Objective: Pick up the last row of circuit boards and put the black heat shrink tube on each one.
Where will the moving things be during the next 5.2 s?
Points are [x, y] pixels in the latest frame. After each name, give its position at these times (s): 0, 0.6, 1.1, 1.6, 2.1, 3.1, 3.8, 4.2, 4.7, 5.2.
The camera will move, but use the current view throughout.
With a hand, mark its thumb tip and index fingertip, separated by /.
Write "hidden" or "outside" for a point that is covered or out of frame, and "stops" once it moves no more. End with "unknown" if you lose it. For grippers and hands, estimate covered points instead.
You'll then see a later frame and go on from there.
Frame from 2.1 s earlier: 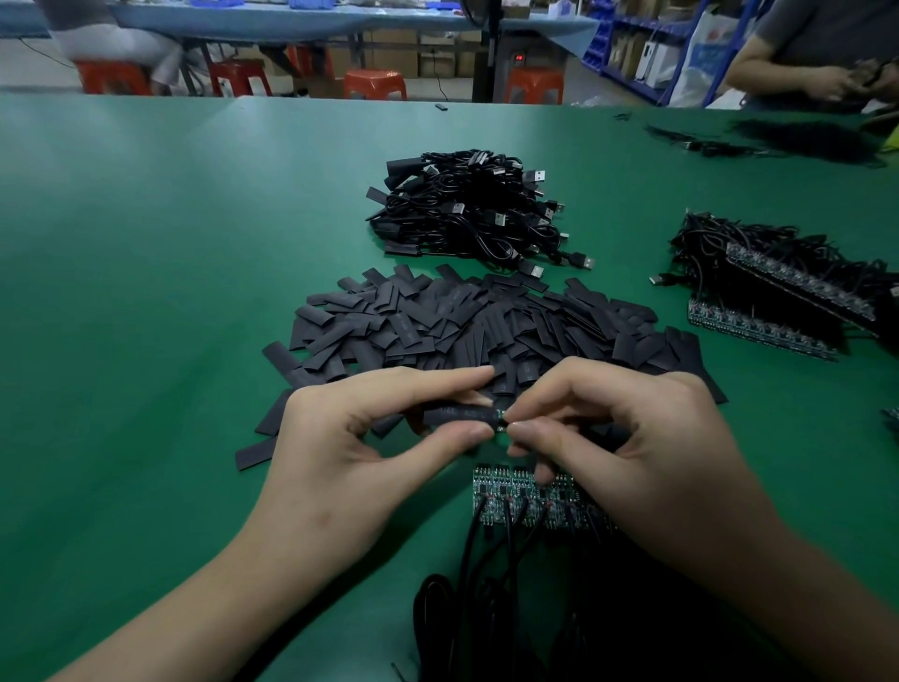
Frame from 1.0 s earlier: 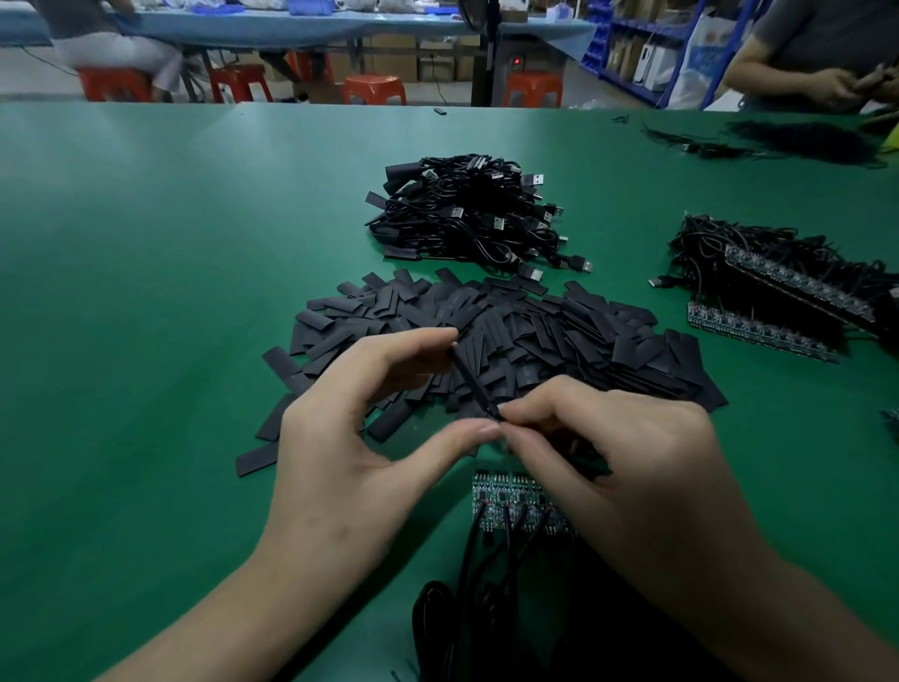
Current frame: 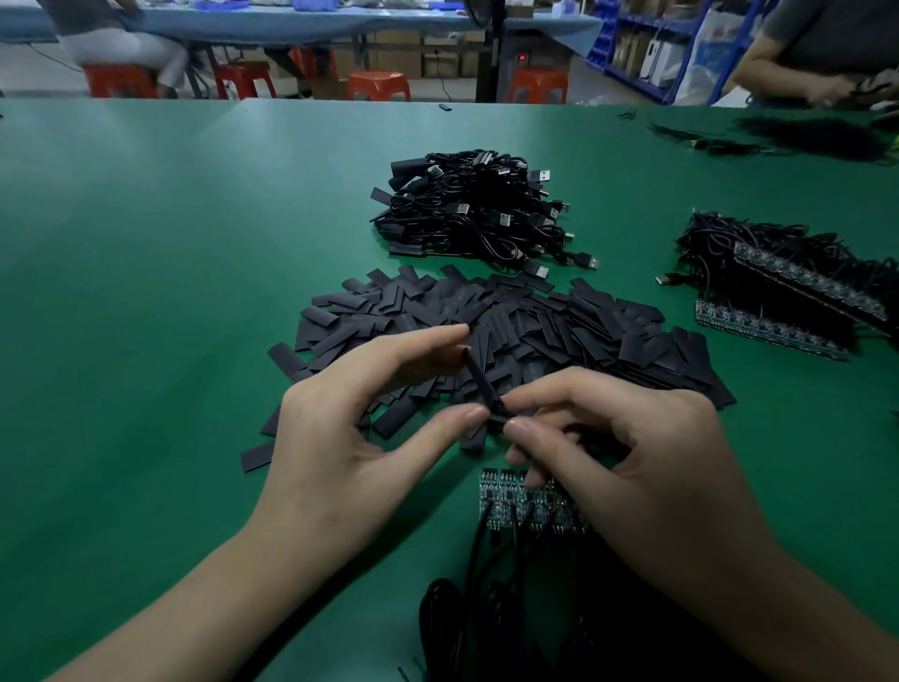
row of green circuit boards with cables: [527, 503] [527, 503] [527, 503] [527, 503] [538, 489] [524, 487] [491, 502] [543, 509] stops
black USB cable with small circuit board: [501, 413] [484, 419] [503, 423] [558, 232] [441, 136] [494, 149] stops
black heat shrink tube: [482, 381] [476, 393] [462, 381] [497, 205] [408, 146] hidden hidden hidden hidden hidden
black USB cable with small circuit board: hidden hidden hidden [485, 504] [483, 481] [476, 447] [457, 396] [727, 154] [512, 373] [524, 352]
left hand: [475, 405]/[458, 327] [466, 421]/[471, 359] [489, 404]/[453, 325] [503, 427]/[477, 367] [540, 492]/[506, 453] [477, 444]/[480, 394] [469, 397]/[457, 344] [432, 399]/[416, 368] [410, 387]/[420, 367] [443, 396]/[463, 382]
right hand: [513, 422]/[505, 409] [497, 438]/[480, 400] [499, 455]/[484, 410] [573, 269]/[572, 283] [459, 126]/[458, 134] [488, 444]/[498, 460] [448, 439]/[456, 449] [744, 194]/[693, 251] [520, 376]/[515, 421] [528, 370]/[516, 400]

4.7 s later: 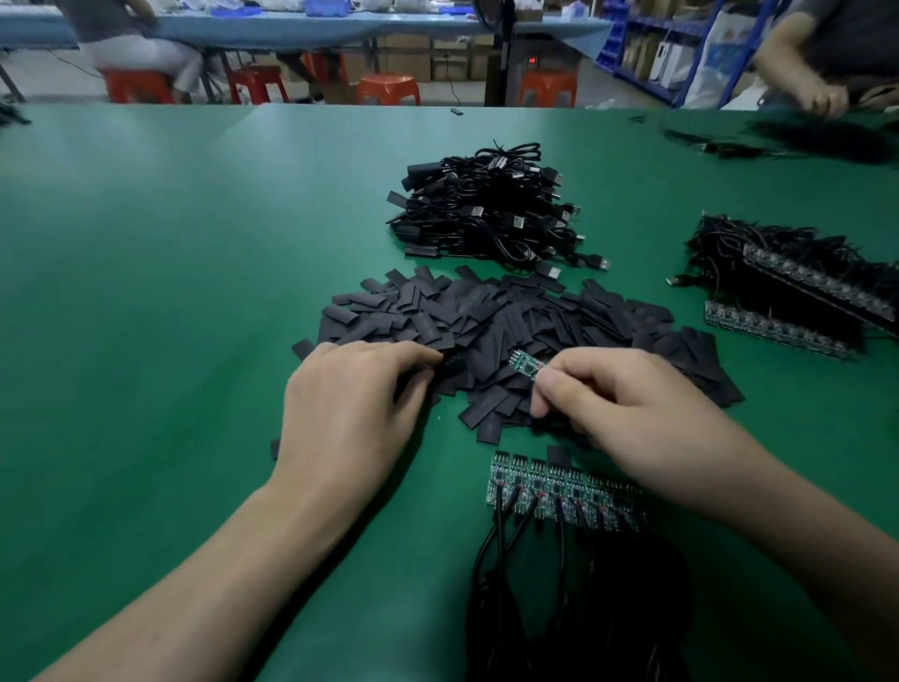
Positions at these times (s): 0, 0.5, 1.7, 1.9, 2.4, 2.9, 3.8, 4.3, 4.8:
black USB cable with small circuit board: [530, 367] [541, 347] [531, 390] [528, 399] [535, 421] [532, 430] [526, 407] stops
black heat shrink tube: hidden [496, 396] [481, 394] [480, 396] [483, 417] [496, 428] [485, 405] stops
left hand: [429, 382]/[439, 363] [463, 390]/[482, 376] [493, 408]/[490, 358] [494, 407]/[487, 356] [498, 427]/[503, 385] [515, 440]/[517, 388] [505, 413]/[500, 351] [512, 411]/[504, 347] [514, 413]/[508, 354]
right hand: [537, 371]/[532, 414] [545, 364]/[532, 394] [550, 378]/[553, 449] [549, 394]/[549, 461] [537, 404]/[550, 474] [534, 421]/[532, 472] [551, 407]/[538, 402] stops

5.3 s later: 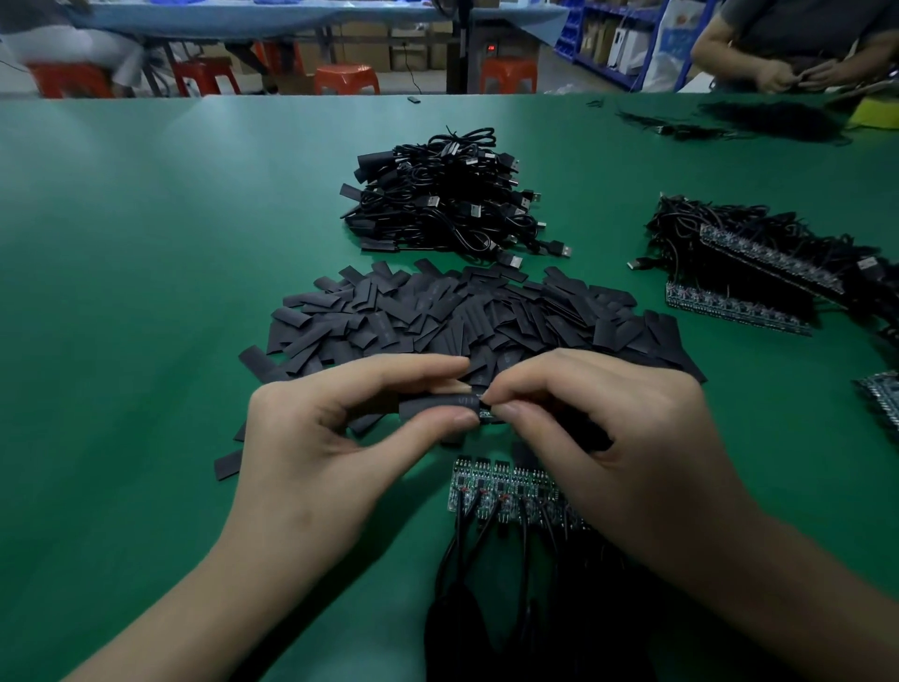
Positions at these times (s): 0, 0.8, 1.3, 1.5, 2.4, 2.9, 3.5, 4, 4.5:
black USB cable with small circuit board: [486, 409] [484, 404] [487, 403] [487, 396] [485, 417] [490, 424] [475, 420] [534, 198] [427, 145]
black heat shrink tube: [440, 408] [441, 404] [442, 406] [443, 386] [464, 379] [472, 388] [436, 359] [473, 173] [372, 145]
left hand: [466, 416]/[457, 361] [459, 413]/[461, 377] [464, 417]/[471, 379] [457, 401]/[446, 353] [481, 430]/[448, 315] [478, 427]/[459, 335] [450, 396]/[425, 317] [520, 468]/[482, 431] [494, 459]/[485, 444]
right hand: [507, 397]/[499, 396] [510, 395]/[503, 393] [500, 403]/[496, 393] [503, 399]/[495, 405] [487, 412]/[488, 391] [494, 415]/[481, 385] [472, 464]/[478, 433] [521, 216]/[519, 200] [428, 130]/[426, 138]

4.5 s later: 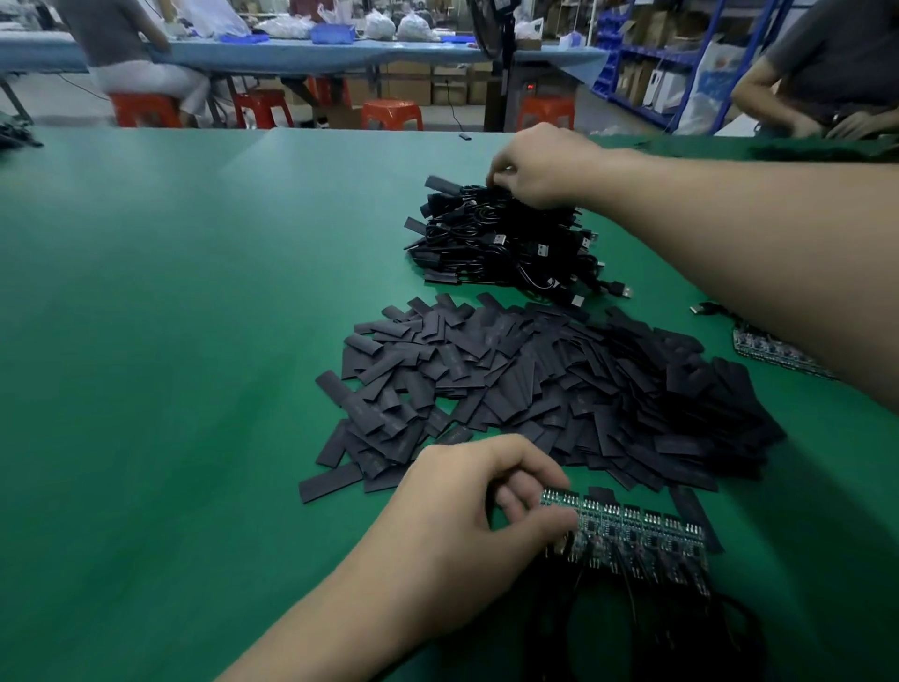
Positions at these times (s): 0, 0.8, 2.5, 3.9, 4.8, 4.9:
row of green circuit boards with cables: [627, 534] [607, 491] [613, 516] stops
black heat shrink tube: [444, 186] [462, 197] stops
black USB cable with small circuit board: [555, 515] [540, 466] [708, 333] [581, 436] [581, 471] [579, 470]
black heat shrink tube: hidden hidden hidden [526, 438] [535, 469] [533, 468]
left hand: [580, 506]/[569, 490] [554, 464]/[546, 406] [478, 379]/[484, 369] [534, 458]/[527, 411] [544, 486]/[546, 442] [542, 483]/[540, 440]
right hand: [499, 173]/[493, 180] [547, 458]/[551, 479] [734, 337]/[712, 393] [597, 415]/[592, 473] [585, 442]/[588, 498] [587, 444]/[581, 498]

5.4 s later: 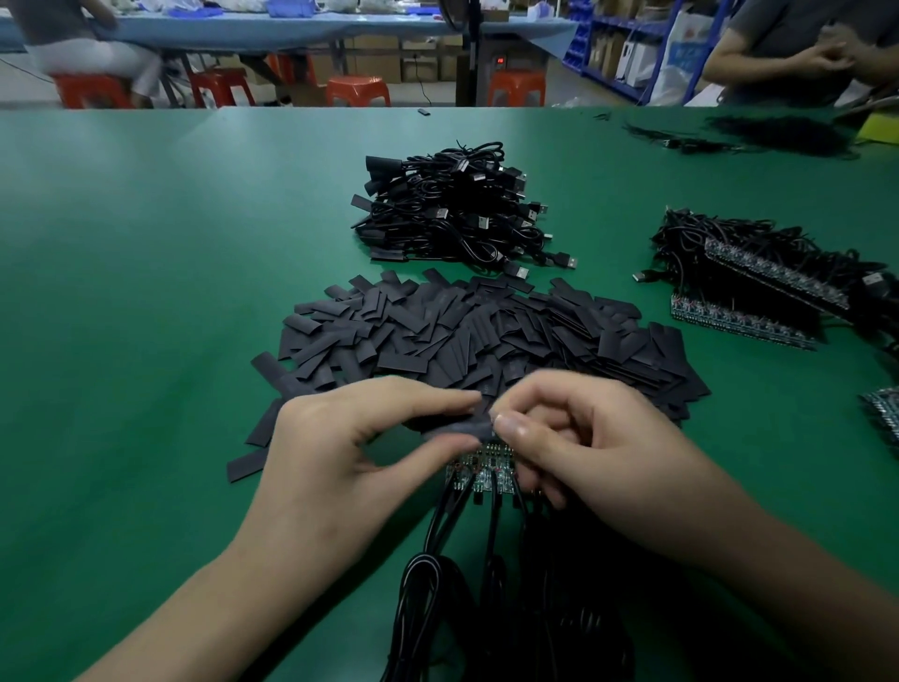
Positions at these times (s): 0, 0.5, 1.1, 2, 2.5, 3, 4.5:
black heat shrink tube: [457, 427] [441, 418] [441, 413] [432, 420] [434, 419] [437, 422] [462, 385]
left hand: [476, 439]/[469, 394] [459, 431]/[460, 377] [456, 428]/[452, 360] [463, 431]/[465, 376] [451, 438]/[454, 387] [463, 434]/[466, 380] [475, 425]/[440, 344]
right hand: [494, 414]/[491, 434] [510, 425]/[502, 421] [519, 412]/[504, 404] unknown

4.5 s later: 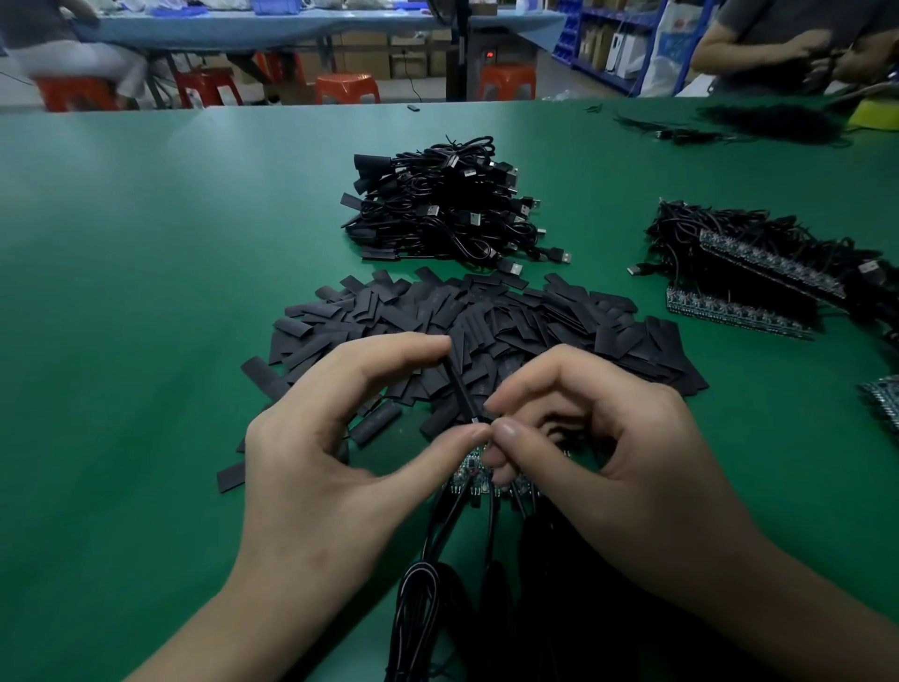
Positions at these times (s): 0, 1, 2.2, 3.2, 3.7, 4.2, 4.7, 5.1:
row of green circuit boards with cables: [492, 475] [492, 475] [478, 459] [501, 464] [496, 460] [504, 465] [513, 472] [513, 472]
black USB cable with small circuit board: [478, 418] [522, 363] [447, 137] stops
black heat shrink tube: [458, 387] [407, 362] hidden hidden hidden hidden hidden hidden
black USB cable with small circuit board: hidden [446, 475] [437, 450] [459, 446] [428, 401] [510, 373] [795, 153] [504, 363]
left hand: [472, 428]/[434, 345] [398, 376]/[384, 347] [471, 448]/[466, 422] [465, 438]/[477, 383] [466, 414]/[456, 366] [479, 631]/[423, 630] [447, 453]/[440, 555] [481, 484]/[443, 443]
right hand: [501, 424]/[496, 415] [545, 382]/[535, 412] [486, 169]/[475, 200] [474, 448]/[466, 454] [435, 463]/[426, 445] [491, 399]/[499, 422] [787, 185]/[751, 203] [507, 376]/[516, 410]

